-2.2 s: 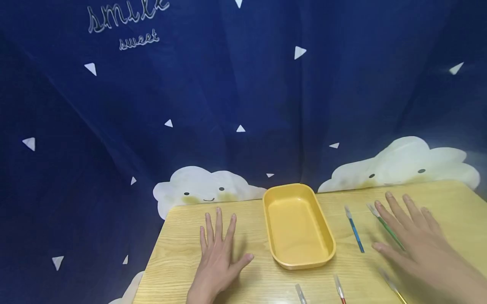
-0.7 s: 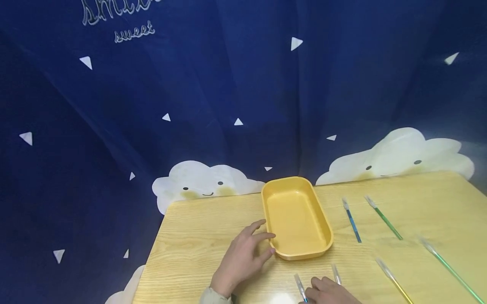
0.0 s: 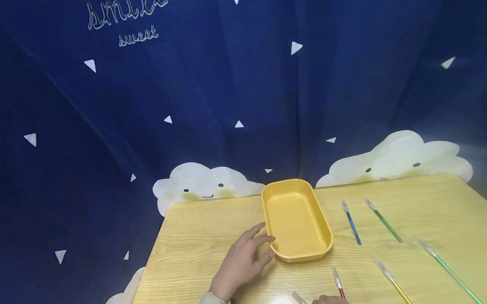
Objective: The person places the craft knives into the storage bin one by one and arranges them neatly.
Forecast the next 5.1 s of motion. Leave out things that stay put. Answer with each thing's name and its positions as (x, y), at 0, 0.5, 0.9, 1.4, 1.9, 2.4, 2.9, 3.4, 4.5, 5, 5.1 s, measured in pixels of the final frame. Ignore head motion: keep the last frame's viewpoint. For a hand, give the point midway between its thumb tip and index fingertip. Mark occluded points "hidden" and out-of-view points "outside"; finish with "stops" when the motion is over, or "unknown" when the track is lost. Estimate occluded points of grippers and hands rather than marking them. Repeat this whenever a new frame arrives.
blue craft knife: (307, 289) (310, 286) (313, 246) (315, 216) (314, 204) (309, 202) (277, 231) stops

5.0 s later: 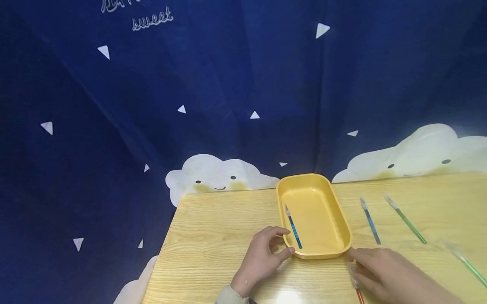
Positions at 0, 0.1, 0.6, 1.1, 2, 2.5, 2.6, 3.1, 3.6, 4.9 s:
red craft knife: (359, 294) (359, 294) (360, 293) (347, 274) (326, 243) (302, 208) (301, 212) (298, 228) stops
right hand: (353, 273) (353, 285) (363, 296) unknown

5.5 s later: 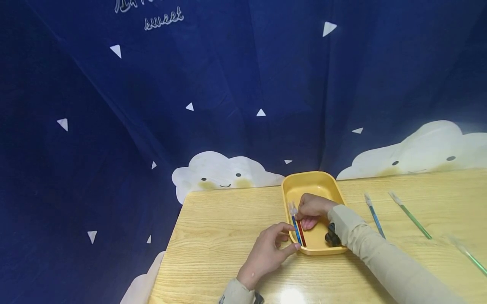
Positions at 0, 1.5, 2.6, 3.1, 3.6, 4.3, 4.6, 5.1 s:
gold craft knife: hidden hidden hidden hidden (420, 278) (397, 254) (376, 240) (338, 215)
right hand: (299, 221) (346, 204) unknown

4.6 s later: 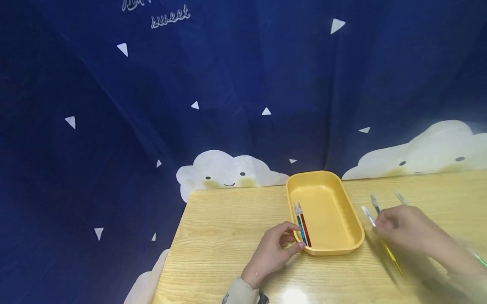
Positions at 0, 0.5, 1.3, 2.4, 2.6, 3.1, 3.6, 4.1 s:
gold craft knife: (383, 241) (343, 216) (313, 216) (309, 225) stops
right hand: (378, 230) (341, 208) (312, 208) (310, 220) (310, 222) (310, 222) (307, 209) (300, 207)

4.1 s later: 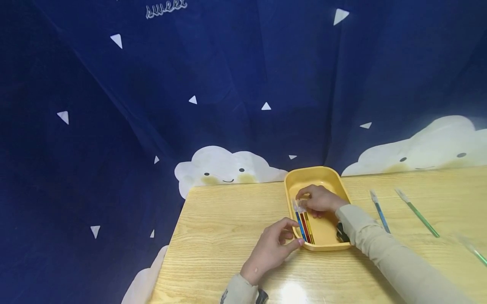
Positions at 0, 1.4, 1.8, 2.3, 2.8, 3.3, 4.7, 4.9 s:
right hand: (300, 204) (298, 204) (296, 207) (297, 200) (299, 202) (305, 203) (310, 187) (326, 182)

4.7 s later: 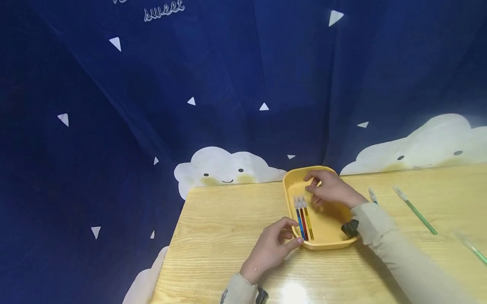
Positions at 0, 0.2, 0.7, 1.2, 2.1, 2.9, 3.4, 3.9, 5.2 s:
blue craft knife: (375, 200) (375, 200) (375, 200) (383, 213) (381, 213) (381, 210) (367, 199) (330, 203) (315, 216)
right hand: (308, 186) (324, 181) (371, 186) (378, 197) (381, 211) (381, 209) (367, 197) (330, 198) (315, 210)

